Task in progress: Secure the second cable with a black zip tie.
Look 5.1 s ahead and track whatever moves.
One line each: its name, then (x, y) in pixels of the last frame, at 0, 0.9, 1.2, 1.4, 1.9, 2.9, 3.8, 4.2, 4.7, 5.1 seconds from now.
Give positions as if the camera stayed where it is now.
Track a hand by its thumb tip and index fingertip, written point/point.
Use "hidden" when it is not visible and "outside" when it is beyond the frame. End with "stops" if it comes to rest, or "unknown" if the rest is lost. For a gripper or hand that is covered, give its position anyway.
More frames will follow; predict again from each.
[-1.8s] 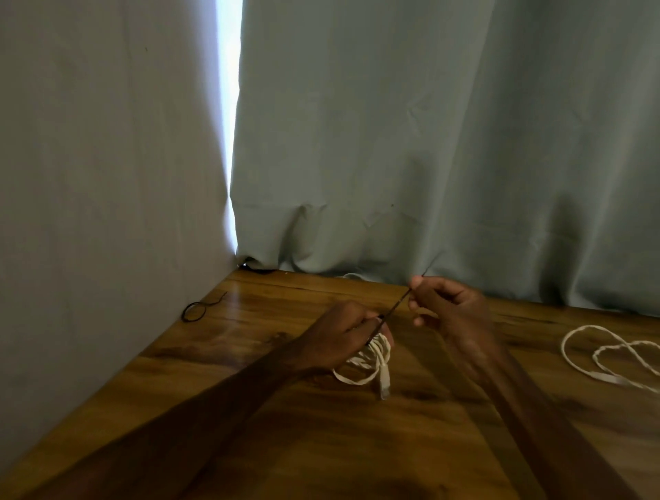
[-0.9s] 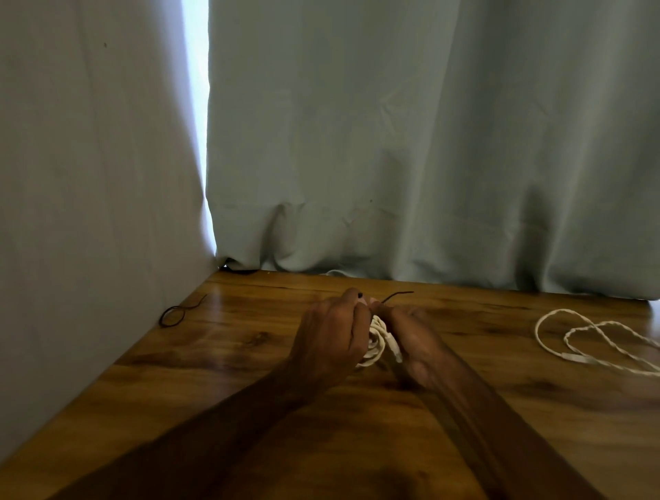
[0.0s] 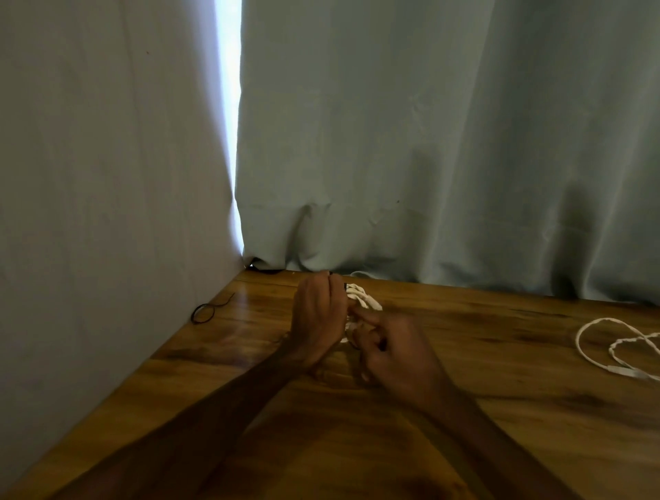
coiled white cable: (358, 304) (359, 324) (387, 347) (391, 352) (405, 351) (387, 333) (366, 309) (379, 348) (385, 341) (384, 342)
black zip tie: (348, 290) (363, 301) (390, 301) (397, 296) (398, 296) hidden (372, 338) (374, 307) (389, 313) (387, 316)
left hand: (331, 273)/(340, 285) (353, 300)/(342, 297) (378, 308)/(374, 308) (382, 321)/(380, 305) (394, 321)/(389, 310) (367, 302)/(363, 299) (357, 296)/(353, 301) (365, 297)/(370, 321) (379, 297)/(379, 327) (379, 296)/(387, 322)
right hand: (354, 323)/(337, 318) (378, 289)/(365, 305) (397, 291)/(389, 283) (399, 300)/(405, 277) (396, 303)/(389, 306) (393, 305)/(383, 316) (366, 321)/(363, 339) (384, 298)/(379, 304) (394, 299)/(396, 293) (395, 304)/(392, 299)

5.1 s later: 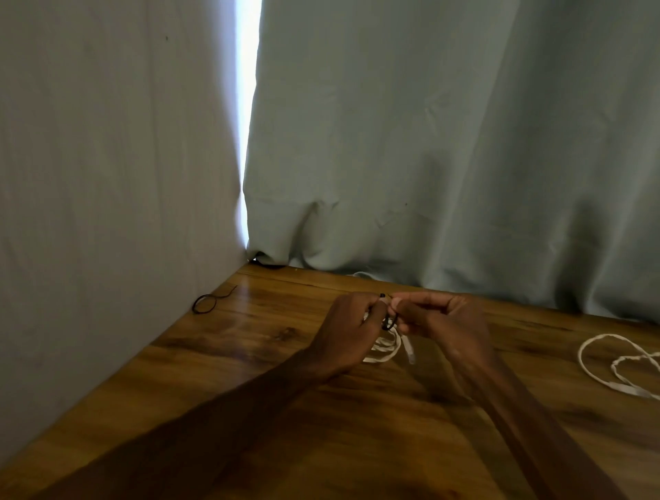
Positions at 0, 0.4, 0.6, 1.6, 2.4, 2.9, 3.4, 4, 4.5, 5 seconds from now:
coiled white cable: (386, 343) (388, 349) (387, 351) (385, 351) (391, 348) (384, 346) (415, 369) (408, 367) (405, 358) (395, 347)
black zip tie: (390, 318) (394, 325) (394, 326) (399, 328) (408, 317) (395, 319) (419, 338) (405, 334) (412, 325) (419, 309)
left hand: (383, 297)/(389, 324) (389, 305)/(392, 330) (389, 305)/(394, 331) (399, 331)/(401, 338) (405, 331)/(405, 333) (398, 326)/(398, 334) (419, 352)/(415, 360) (406, 347)/(404, 349) (419, 344)/(417, 339) (410, 322)/(409, 334)
right hand: (399, 306)/(396, 301) (401, 312)/(397, 310) (401, 312)/(397, 310) (400, 319)/(393, 315) (429, 297)/(420, 297) (399, 309)/(400, 310) (416, 317)/(414, 316) (402, 315)/(403, 313) (424, 305)/(420, 304) (427, 295)/(425, 294)

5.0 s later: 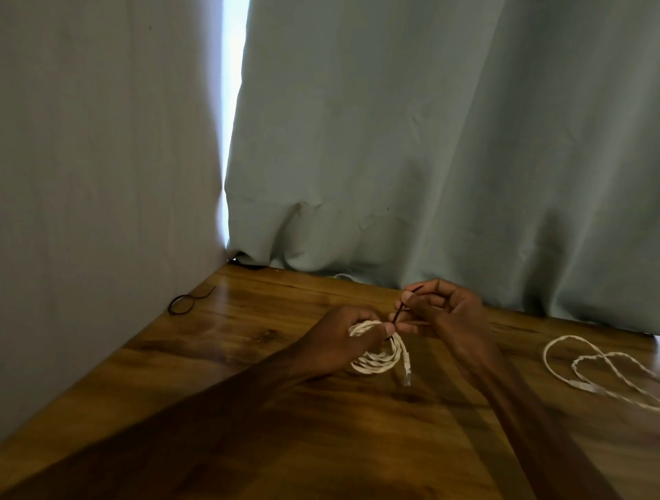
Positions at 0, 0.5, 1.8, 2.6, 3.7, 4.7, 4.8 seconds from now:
coiled white cable: (375, 348) (371, 334) (376, 328) (370, 330) (366, 331) (364, 334) (360, 322)
black zip tie: (399, 311) (394, 302) (394, 298) (388, 303) (387, 309) (384, 310) (378, 293)
left hand: (391, 324)/(389, 336) (387, 311)/(381, 312) (396, 316)/(387, 313) (389, 316)/(381, 316) (385, 321)/(377, 319) (384, 321)/(376, 318) (376, 303)/(369, 305)
right hand: (407, 298)/(405, 297) (408, 291)/(404, 292) (400, 303)/(400, 288) (397, 310)/(394, 299) (395, 309)/(392, 297) (388, 305)/(392, 296) (398, 291)/(392, 290)

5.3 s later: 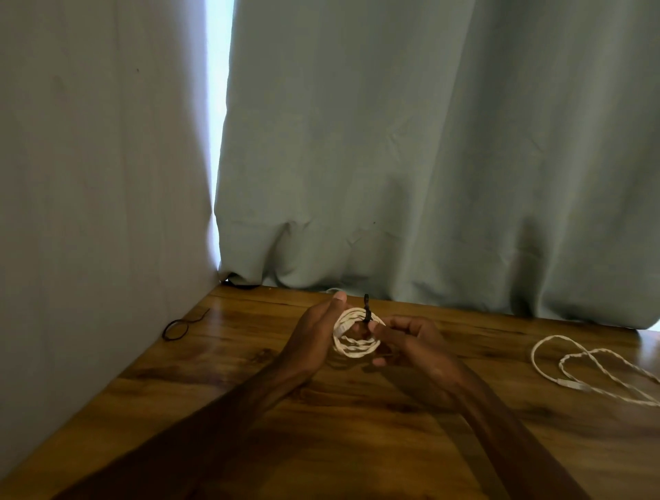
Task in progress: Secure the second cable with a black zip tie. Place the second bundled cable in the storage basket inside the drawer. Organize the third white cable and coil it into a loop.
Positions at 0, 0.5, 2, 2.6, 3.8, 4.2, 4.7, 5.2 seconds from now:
coiled white cable: (357, 333) (452, 376) outside outside outside outside outside hidden
black zip tie: (367, 310) (465, 348) outside outside outside hidden hidden hidden
long twisted white cable: (590, 367) (590, 367) (590, 367) (590, 367) (584, 328) (474, 316) (423, 356) (439, 386)
left hand: (343, 291)/(360, 316) (383, 337)/(390, 356) outside outside (485, 342)/(435, 322) (370, 306)/(382, 335) (322, 294)/(326, 314) (343, 291)/(342, 313)
right hand: (372, 326)/(363, 327) (478, 372)/(466, 377) outside outside (561, 318)/(549, 314) (467, 288)/(458, 279) (413, 358)/(406, 360) (386, 302)/(374, 312)

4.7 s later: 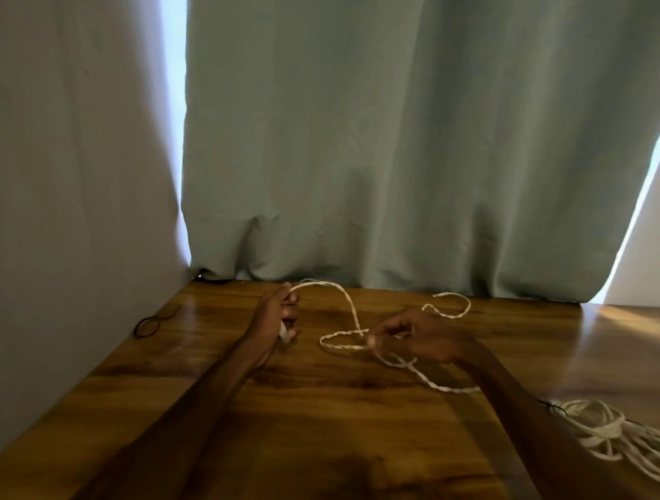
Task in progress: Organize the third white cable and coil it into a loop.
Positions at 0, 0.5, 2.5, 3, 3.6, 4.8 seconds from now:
long twisted white cable: (369, 336) (383, 363) (382, 388) (362, 360) (367, 351) (318, 358)
left hand: (289, 285)/(292, 304) (308, 282)/(307, 303) (324, 317)/(348, 287) (306, 315)/(308, 287) (344, 290)/(351, 335) (333, 296)/(345, 288)
right hand: (370, 339)/(366, 342) (349, 290)/(339, 300) (324, 336)/(319, 349) (340, 330)/(337, 346) (368, 291)/(359, 305) (324, 341)/(327, 357)

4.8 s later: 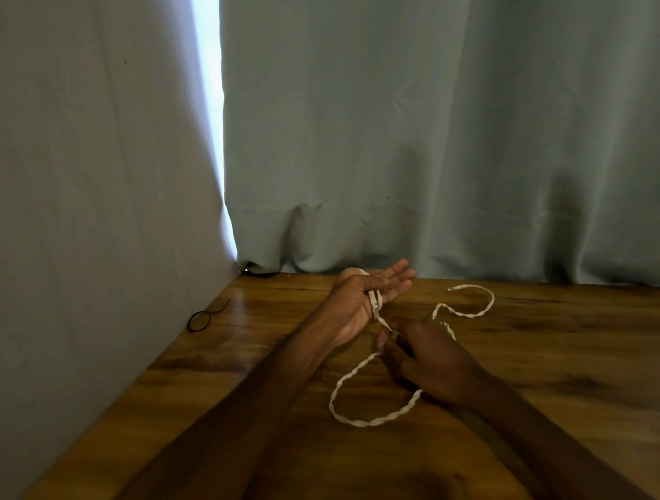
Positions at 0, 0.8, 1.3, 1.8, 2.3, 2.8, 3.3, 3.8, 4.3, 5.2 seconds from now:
long twisted white cable: (375, 356) (395, 360) (426, 331) (413, 319) (402, 314) (427, 312) (409, 334) (383, 314) (375, 315) (408, 314)
left hand: (387, 286)/(401, 277) (398, 303)/(397, 321) (376, 268)/(357, 280) (393, 278)/(378, 296) (403, 287)/(394, 318) (433, 300)/(431, 346) (422, 280)/(459, 283) (386, 272)/(401, 272) (374, 270)/(382, 267) (434, 287)/(420, 319)
right hand: (381, 336)/(384, 353) (403, 320)/(393, 317) (450, 348)/(429, 318) (440, 353)/(415, 331) (433, 294)/(423, 302) (462, 274)/(461, 263) (417, 324)/(410, 320) (387, 337)/(391, 350) (390, 332)/(402, 349) (435, 289)/(436, 297)

